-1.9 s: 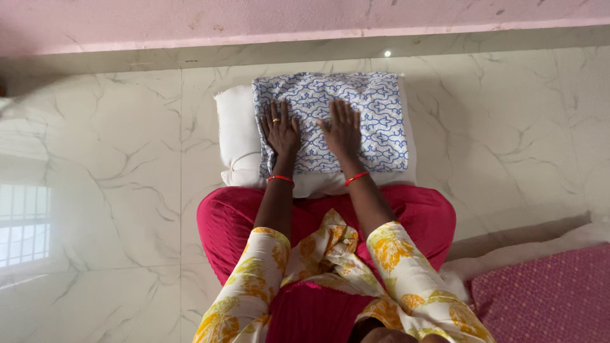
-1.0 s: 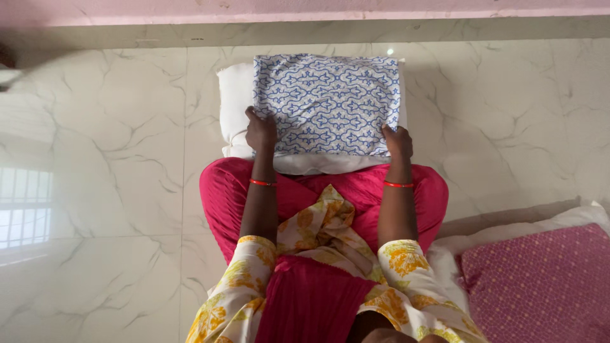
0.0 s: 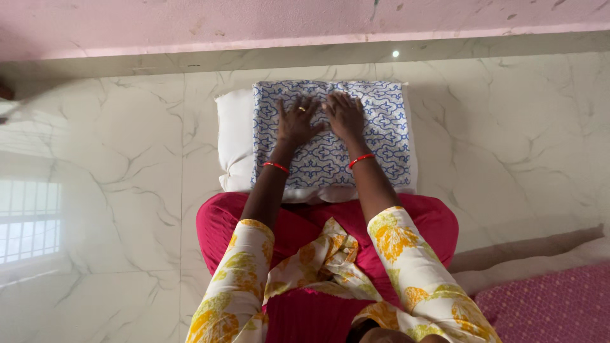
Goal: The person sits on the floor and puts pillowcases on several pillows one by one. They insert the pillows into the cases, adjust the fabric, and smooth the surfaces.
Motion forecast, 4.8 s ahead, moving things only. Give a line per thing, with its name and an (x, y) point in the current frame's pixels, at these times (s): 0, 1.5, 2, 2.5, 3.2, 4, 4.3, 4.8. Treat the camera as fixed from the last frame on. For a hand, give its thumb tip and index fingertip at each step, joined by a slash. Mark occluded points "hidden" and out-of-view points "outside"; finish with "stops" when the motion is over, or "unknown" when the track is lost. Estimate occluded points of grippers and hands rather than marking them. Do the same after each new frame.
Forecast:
blue and white patterned pillowcase: (331, 135) (288, 131) (92, 239) hidden hidden outside stops
white pillow: (313, 143) (278, 143) (112, 243) hidden hidden outside stops
pink patterned pillowcase: (553, 307) (553, 307) (553, 307) (573, 313) (379, 113) (308, 127) stops
white pillow: (529, 286) (529, 286) (529, 286) (550, 305) (378, 145) (321, 152) stops
left hand: (322, 123)/(313, 101) (203, 129)/(190, 134) (94, 297)/(98, 312) unknown
right hand: (324, 106)/(330, 93) (397, 151)/(412, 141) (461, 242)/(483, 234) (479, 256)/(507, 245) (351, 186)/(349, 186) (380, 158)/(378, 153) (369, 162)/(368, 159) (359, 170)/(358, 163)

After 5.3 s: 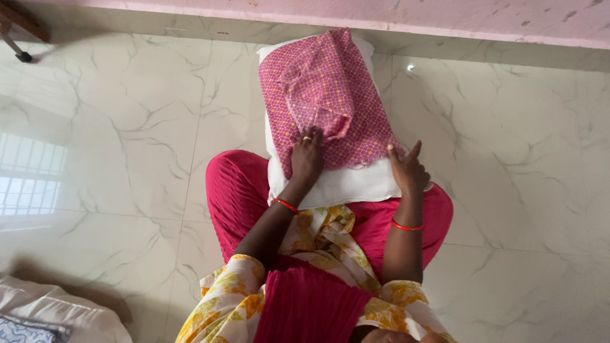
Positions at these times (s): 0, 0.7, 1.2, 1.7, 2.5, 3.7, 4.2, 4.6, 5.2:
pink patterned pillowcase: (326, 103) (335, 108) (333, 123) (332, 116) (332, 116) (332, 116) (346, 115) (356, 122) (342, 106)
white pillow: (334, 126) (411, 145) (492, 234) (446, 228) (411, 222) (424, 239) (423, 239) (415, 237) (415, 237)
left hand: (319, 145)/(323, 131) (233, 112)/(234, 104) (310, 138)/(310, 126) (330, 179)/(330, 150) (331, 178)/(333, 151) (331, 181)/(330, 174) (330, 178)/(327, 171) (311, 139)/(316, 122) (312, 131)/(313, 127)
right hand: (387, 149)/(419, 138) (510, 174)/(520, 184) (413, 198)/(414, 203) (309, 212)/(305, 204) (436, 145)/(439, 123) (323, 166)/(315, 150) (354, 105)/(352, 97) (390, 109)/(384, 106) (405, 115)/(415, 106)

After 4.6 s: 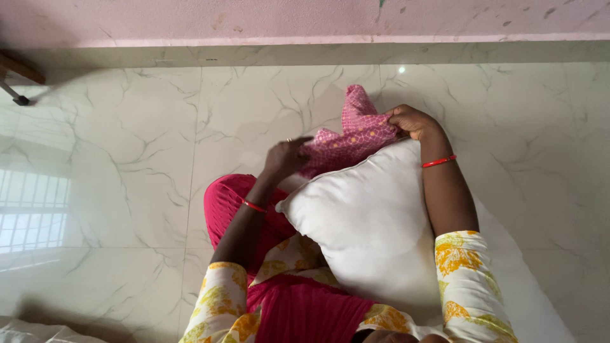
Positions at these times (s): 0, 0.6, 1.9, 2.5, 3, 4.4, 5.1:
pink patterned pillowcase: (351, 138) (335, 122) (333, 128) (338, 122) (363, 57) (322, 132) (311, 115)
white pillow: (419, 252) (419, 252) (419, 252) (419, 252) (419, 252) (412, 249) (389, 224)
left hand: (307, 157)/(311, 139) (308, 148)/(309, 143) (310, 166)/(305, 157) (297, 146)/(290, 147) (266, 23)/(274, 10) (306, 202)/(303, 185) (290, 155)/(276, 137)
right hand: (383, 120)/(378, 118) (400, 123)/(409, 113) (381, 112)/(391, 99) (386, 84)/(384, 90) (504, 55)/(499, 35) (417, 127)/(414, 131) (415, 113)/(413, 108)

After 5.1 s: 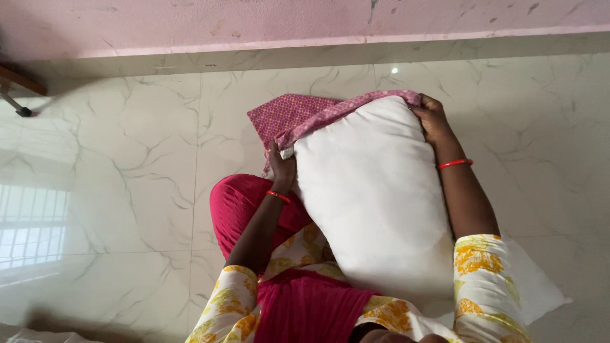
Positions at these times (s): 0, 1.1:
pink patterned pillowcase: (310, 114) (353, 127)
left hand: (290, 155)/(276, 138) (313, 192)/(321, 175)
right hand: (410, 108)/(408, 103) (424, 123)/(422, 119)

